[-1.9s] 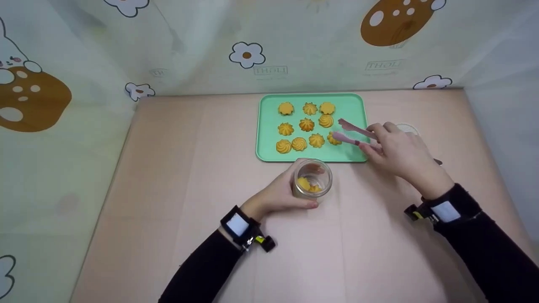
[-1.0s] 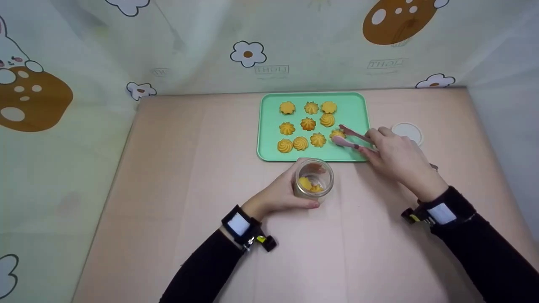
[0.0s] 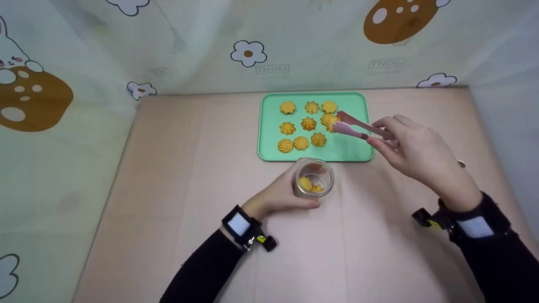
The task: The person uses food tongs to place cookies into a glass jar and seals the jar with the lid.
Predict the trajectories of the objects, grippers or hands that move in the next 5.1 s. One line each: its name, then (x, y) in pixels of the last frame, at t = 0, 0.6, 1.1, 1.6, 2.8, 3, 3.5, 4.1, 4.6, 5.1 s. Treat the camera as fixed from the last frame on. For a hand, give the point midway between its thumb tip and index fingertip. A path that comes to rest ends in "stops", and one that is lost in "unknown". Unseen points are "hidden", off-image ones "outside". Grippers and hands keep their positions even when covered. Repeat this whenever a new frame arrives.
pink food tongs: (385, 139) (377, 176) (376, 172) (375, 116) (357, 120) (355, 121) (354, 122) (369, 112) (375, 161) (372, 168)
ridged star cookie: (334, 125) (313, 178) (317, 185) hidden hidden hidden hidden hidden hidden hidden
flat flower-shaped cookie: (330, 107) (330, 107) (330, 107) (330, 107) (330, 107) (330, 107) (327, 107) (325, 100) (313, 167) (312, 174)
right hand: (369, 139) (354, 182) (353, 177) (359, 115) (346, 117) (344, 118) (342, 120) (353, 114) (356, 169) (349, 177)

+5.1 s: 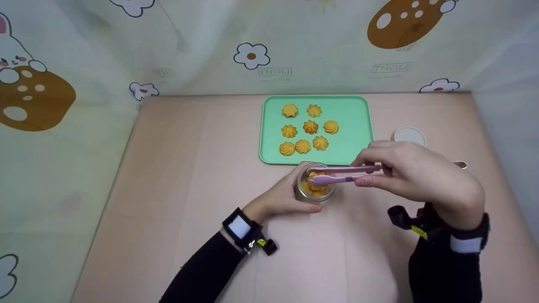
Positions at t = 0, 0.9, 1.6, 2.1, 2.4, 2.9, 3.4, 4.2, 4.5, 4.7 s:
pink food tongs: (375, 173) (370, 171) (372, 131) (368, 134) (367, 136) (365, 136) (366, 136) (386, 146) (381, 174) (379, 179)
flat flower-shaped cookie: (314, 178) (316, 189) hidden hidden hidden hidden hidden hidden hidden hidden
round swirl cookie: (332, 127) (332, 127) (332, 127) (332, 127) (332, 127) (329, 127) (331, 127) (327, 141) (315, 176) (315, 181)
right hand: (352, 182) (344, 178) (354, 132) (352, 133) (351, 135) (349, 136) (350, 136) (364, 151) (359, 179) (354, 186)

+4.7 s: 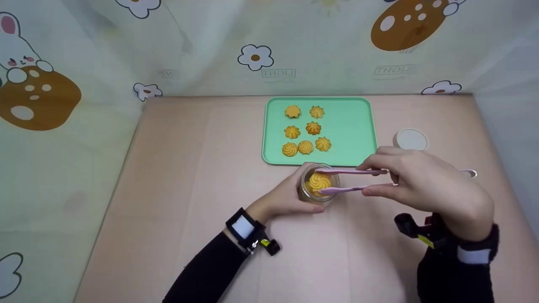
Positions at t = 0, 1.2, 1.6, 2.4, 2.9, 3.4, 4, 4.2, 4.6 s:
pink food tongs: (383, 179) (376, 181) (375, 178) (365, 141) (364, 148) (364, 149) (361, 141) stops
right hand: (358, 187) (350, 187) (350, 182) (347, 142) (345, 149) (345, 151) (345, 142) stops

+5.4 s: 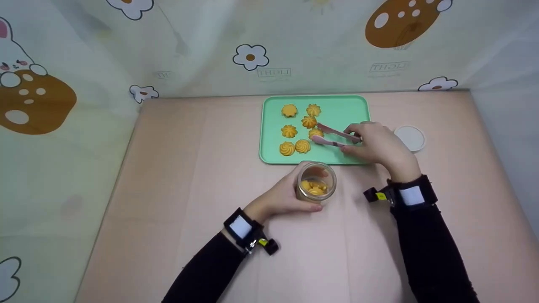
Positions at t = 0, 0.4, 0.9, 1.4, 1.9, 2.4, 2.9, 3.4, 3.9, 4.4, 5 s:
pink food tongs: (355, 143) (359, 140) (365, 139) (369, 137) (373, 135) (384, 149) (380, 170) (375, 175) (373, 174) (371, 141) (345, 130)
ridged star cookie: (316, 135) (319, 133) (323, 133) (327, 131) (324, 127) (318, 142) (312, 171) (310, 179) (311, 187) hidden hidden
right hand: (340, 145) (343, 143) (348, 141) (351, 139) (354, 137) (365, 155) (360, 177) (352, 182) (351, 181) (350, 145) (333, 128)

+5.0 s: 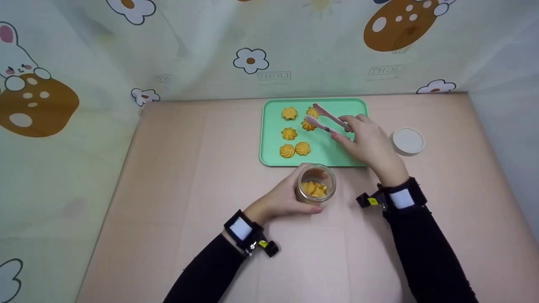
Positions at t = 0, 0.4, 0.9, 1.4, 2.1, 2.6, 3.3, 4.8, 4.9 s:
pink food tongs: (344, 132) (339, 138) (339, 138) (347, 139) (380, 137) (383, 165) (377, 165) (346, 123) (344, 124)
darker brown star cookie: (309, 125) (309, 125) (308, 123) (312, 125) (316, 122) (314, 167) (310, 181) stops
right hand: (333, 130) (328, 136) (329, 138) (335, 138) (362, 140) (363, 173) (356, 170) (333, 121) (332, 122)

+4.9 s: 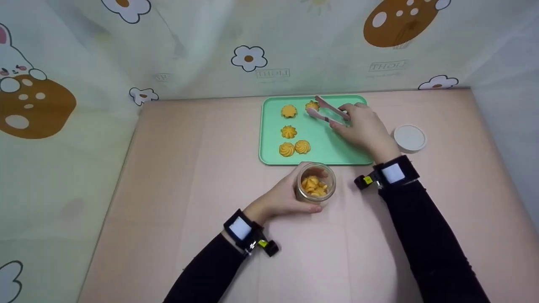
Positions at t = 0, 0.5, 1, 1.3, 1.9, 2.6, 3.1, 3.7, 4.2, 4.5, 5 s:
pink food tongs: (344, 121) (347, 122) (347, 123) (336, 123) (350, 131) (369, 138) (384, 139) (384, 169) (381, 176) (374, 181) (372, 174)
ridged star cookie: (312, 106) (311, 108) (302, 115) (302, 115) (315, 121) (326, 132) (327, 128) (315, 171) (316, 178) (313, 182) (314, 188)
right hand: (332, 119) (334, 121) (333, 121) (323, 121) (335, 131) (353, 140) (367, 142) (365, 178) (357, 183) (352, 187) (350, 179)

